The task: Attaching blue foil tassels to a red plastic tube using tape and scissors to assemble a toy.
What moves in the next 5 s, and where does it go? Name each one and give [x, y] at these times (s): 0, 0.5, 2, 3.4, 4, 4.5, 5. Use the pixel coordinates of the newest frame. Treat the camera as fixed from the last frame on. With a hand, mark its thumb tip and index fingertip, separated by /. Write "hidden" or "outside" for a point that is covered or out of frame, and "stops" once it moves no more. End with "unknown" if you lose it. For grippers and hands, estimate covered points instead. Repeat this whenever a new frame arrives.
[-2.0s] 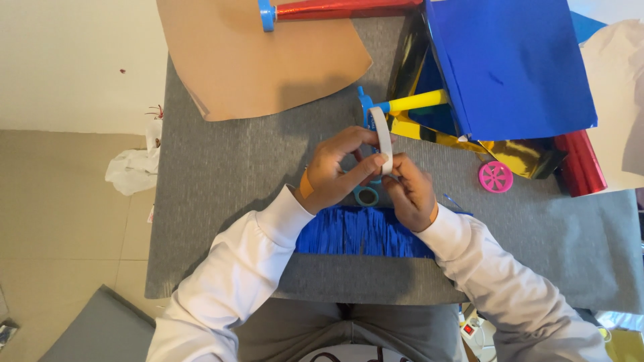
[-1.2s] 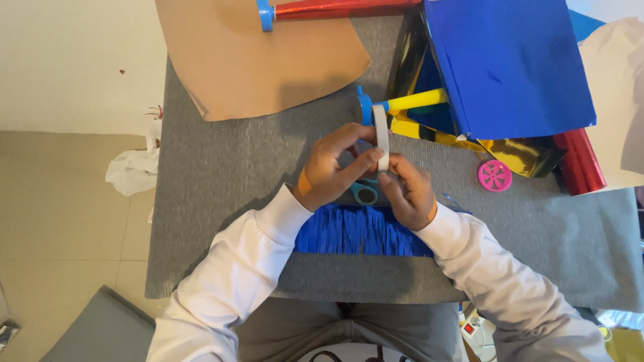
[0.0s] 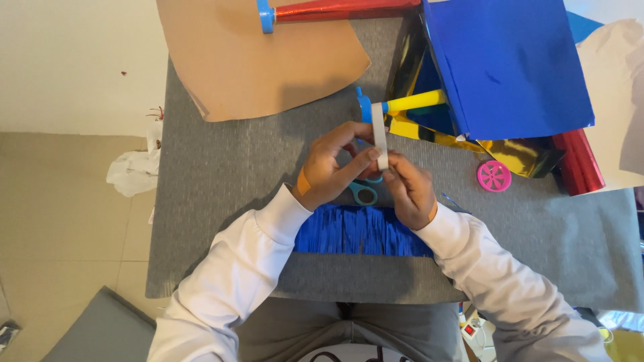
roll of clear tape: [379, 136] [379, 136] [389, 132] [366, 145] [371, 147] stops
left hand: [379, 151]/[382, 135] [379, 154]/[383, 138] [363, 133]/[378, 126] [368, 136]/[369, 147] [374, 145]/[373, 152] stops
right hand: [383, 168]/[369, 165] [381, 171]/[370, 166] [366, 172]/[366, 150] [370, 172]/[362, 167] [384, 167]/[375, 171] stops

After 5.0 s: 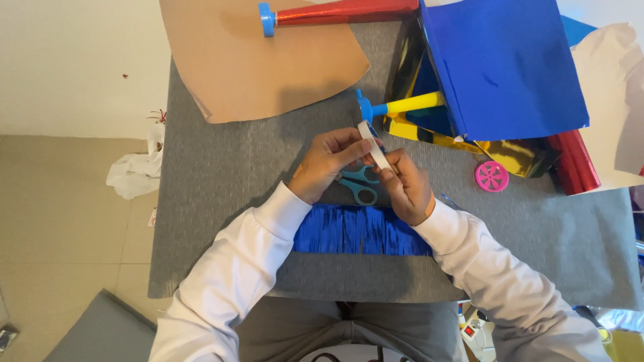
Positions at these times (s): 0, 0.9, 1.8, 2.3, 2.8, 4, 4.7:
roll of clear tape: [374, 147] [387, 135] [386, 135] [381, 139] [381, 140] [369, 151] [369, 148]
left hand: [373, 144]/[376, 149] [390, 158]/[393, 137] [385, 154]/[387, 142] [381, 147]/[378, 148] [382, 151]/[383, 144] [372, 138]/[365, 143] [364, 116]/[357, 130]
right hand: [388, 168]/[377, 169] [395, 161]/[383, 136] [388, 162]/[377, 141] [385, 162]/[371, 145] [388, 160]/[373, 142] [375, 166]/[359, 149] [377, 165]/[361, 145]

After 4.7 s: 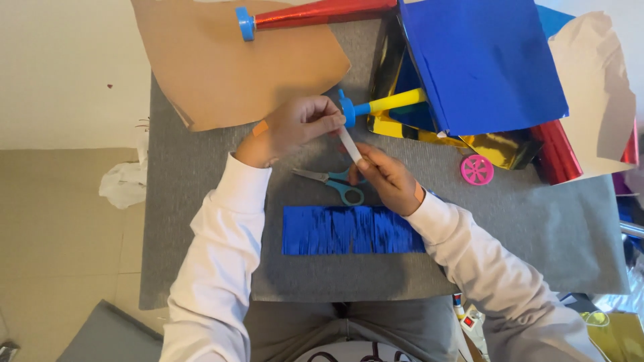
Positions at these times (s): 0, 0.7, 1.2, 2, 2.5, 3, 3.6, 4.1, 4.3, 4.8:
roll of clear tape: [351, 148] [323, 143] [327, 141] [319, 148] [330, 140] [342, 131] [332, 126] [336, 124] [330, 128] [334, 135]
teal-handled scissors: [335, 182] [320, 186] [369, 139] [353, 153] [361, 155] [365, 157] [365, 154] [364, 158] [361, 167] [358, 168]
left hand: [344, 117]/[338, 130] [317, 109]/[315, 119] [321, 111]/[320, 119] [329, 119]/[327, 126] [344, 120]/[339, 124] [345, 119]/[342, 124] [334, 109]/[331, 112] stops
right hand: [361, 164]/[344, 146] [352, 192]/[341, 174] [391, 156]/[386, 124] [380, 175]/[375, 146] [382, 181]/[378, 151] [379, 183]/[379, 152] [382, 181]/[382, 152] [379, 184]/[377, 157] [375, 191]/[373, 159] [380, 184]/[379, 161]

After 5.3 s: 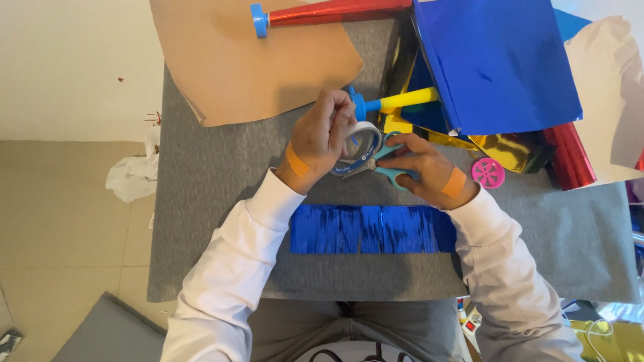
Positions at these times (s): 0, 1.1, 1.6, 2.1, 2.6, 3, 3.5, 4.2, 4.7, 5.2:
roll of clear tape: [356, 149] [350, 150] [344, 147] [329, 152] [314, 157] [315, 155] [367, 153] [377, 140] [407, 129] [410, 137]
left hand: [347, 109]/[349, 112] [385, 171]/[396, 161] [384, 173]/[388, 171] [379, 142]/[390, 129] [364, 147]/[399, 118] [355, 142]/[391, 113] [343, 117]/[339, 92] [371, 151]/[366, 145] [396, 157]/[414, 126] [417, 177]/[422, 132]
right hand: [396, 178]/[381, 167] [404, 148]/[383, 166] [391, 161]/[392, 164] [400, 163]/[404, 161] [359, 181]/[367, 182] [359, 179]/[399, 176] [394, 158]/[400, 157] [377, 163]/[376, 159] [399, 155]/[389, 150] [417, 161]/[402, 166]

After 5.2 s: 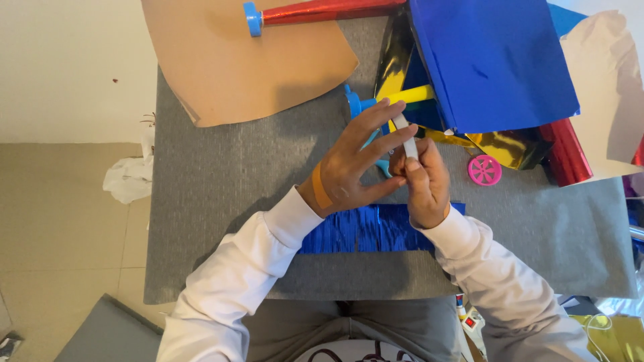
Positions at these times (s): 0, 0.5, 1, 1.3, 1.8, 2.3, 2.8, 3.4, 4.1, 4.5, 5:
roll of clear tape: [406, 137] [409, 138] [396, 133] [395, 131] [386, 135] [373, 138] [366, 148] [363, 160] [364, 150] [364, 149] [347, 144]
teal-handled scissors: [377, 161] [377, 161] [377, 161] [377, 161] [377, 161] [377, 161] [377, 161] [377, 161] [383, 173] [394, 145] [409, 106]
left hand: [413, 176]/[418, 132] [414, 179]/[422, 141] [401, 157]/[404, 134] [395, 150]/[400, 143] [392, 133]/[384, 140] [368, 126]/[368, 130] [357, 113]/[351, 118] [373, 133]/[377, 131] [377, 172]/[379, 165] [381, 179]/[379, 174] [353, 137]/[356, 133]
right hand: [413, 160]/[399, 165] [421, 155]/[405, 173] [413, 161]/[390, 154] [404, 158]/[388, 139] [392, 153]/[379, 140] [373, 157]/[361, 146] [370, 158]/[358, 147] [376, 172]/[366, 147] [396, 175]/[382, 155] [388, 168]/[382, 155] [409, 132]/[426, 102]

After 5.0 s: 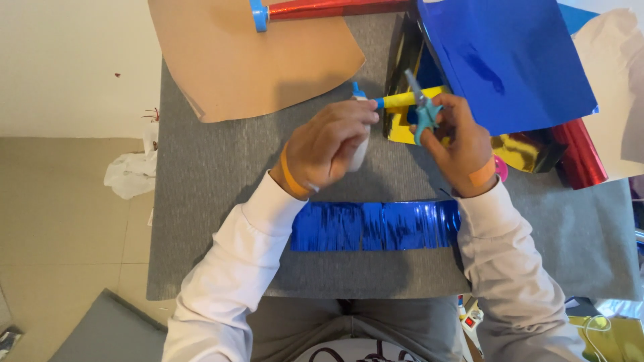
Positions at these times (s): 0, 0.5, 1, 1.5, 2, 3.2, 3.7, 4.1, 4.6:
roll of clear tape: [358, 143] [343, 142] [343, 137] [343, 131] [343, 126] [374, 166] [374, 166] [374, 166] hidden
teal-handled scissors: [423, 106] [386, 141] [388, 152] [388, 155] [382, 157] [393, 159] stops
left hand: [365, 136]/[367, 132] [353, 105]/[350, 114] [356, 112]/[355, 116] [356, 110]/[354, 114] [337, 100]/[342, 101] [390, 192]/[372, 139] [391, 191]/[373, 140] [385, 142]/[368, 126] [384, 152]/[383, 136]
right hand: [417, 131]/[435, 102] [398, 165]/[393, 131] [394, 175]/[391, 144] [396, 177]/[391, 150] [398, 179]/[399, 155] [408, 163]/[380, 175] [395, 167]/[395, 169] [411, 140]/[418, 141] [363, 172]/[372, 171]

